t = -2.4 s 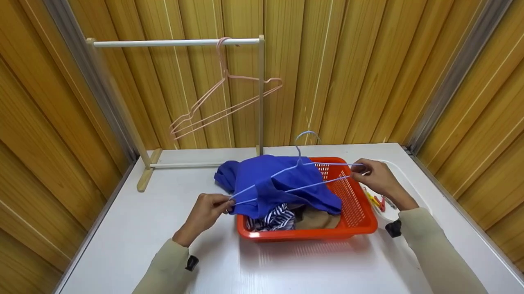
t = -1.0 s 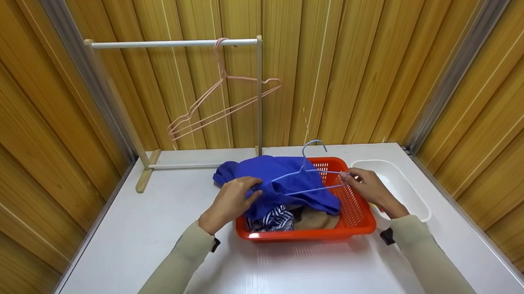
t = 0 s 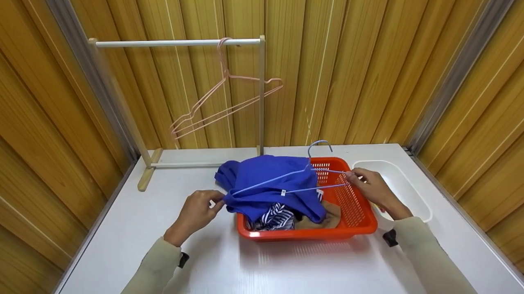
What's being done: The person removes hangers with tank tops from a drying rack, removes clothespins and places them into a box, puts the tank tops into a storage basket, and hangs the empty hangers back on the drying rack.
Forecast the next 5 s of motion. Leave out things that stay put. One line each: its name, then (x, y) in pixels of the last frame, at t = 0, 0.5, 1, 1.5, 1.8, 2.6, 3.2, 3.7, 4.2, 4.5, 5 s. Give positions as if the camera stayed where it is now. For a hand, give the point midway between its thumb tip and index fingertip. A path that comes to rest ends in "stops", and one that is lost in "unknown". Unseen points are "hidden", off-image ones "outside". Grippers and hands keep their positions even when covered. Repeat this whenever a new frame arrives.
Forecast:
light blue wire hanger: (298, 180) (297, 180) (296, 181) (297, 181) (295, 177) (263, 162) (231, 141) (210, 132) (204, 114) (200, 100) (214, 90)
left hand: (230, 205) (233, 212) (249, 189) (256, 196) (250, 190) (216, 181) (186, 166) (168, 158) (158, 142) (159, 129) (178, 114)

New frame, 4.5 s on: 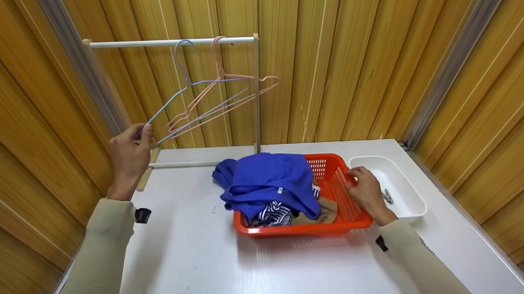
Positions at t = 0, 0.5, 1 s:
light blue wire hanger: (195, 99) (209, 88) hidden
left hand: (155, 129) (173, 113) unknown

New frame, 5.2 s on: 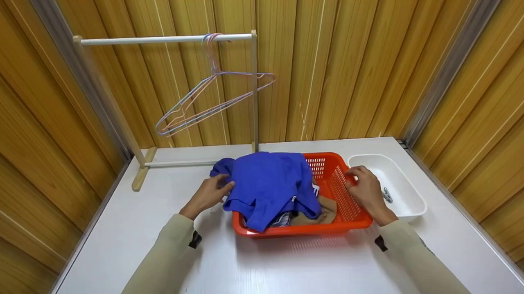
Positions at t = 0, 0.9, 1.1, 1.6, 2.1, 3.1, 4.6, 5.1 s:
left hand: (237, 183) (247, 164) (257, 162) (275, 199) (247, 180) (222, 180) (275, 192) (245, 163)

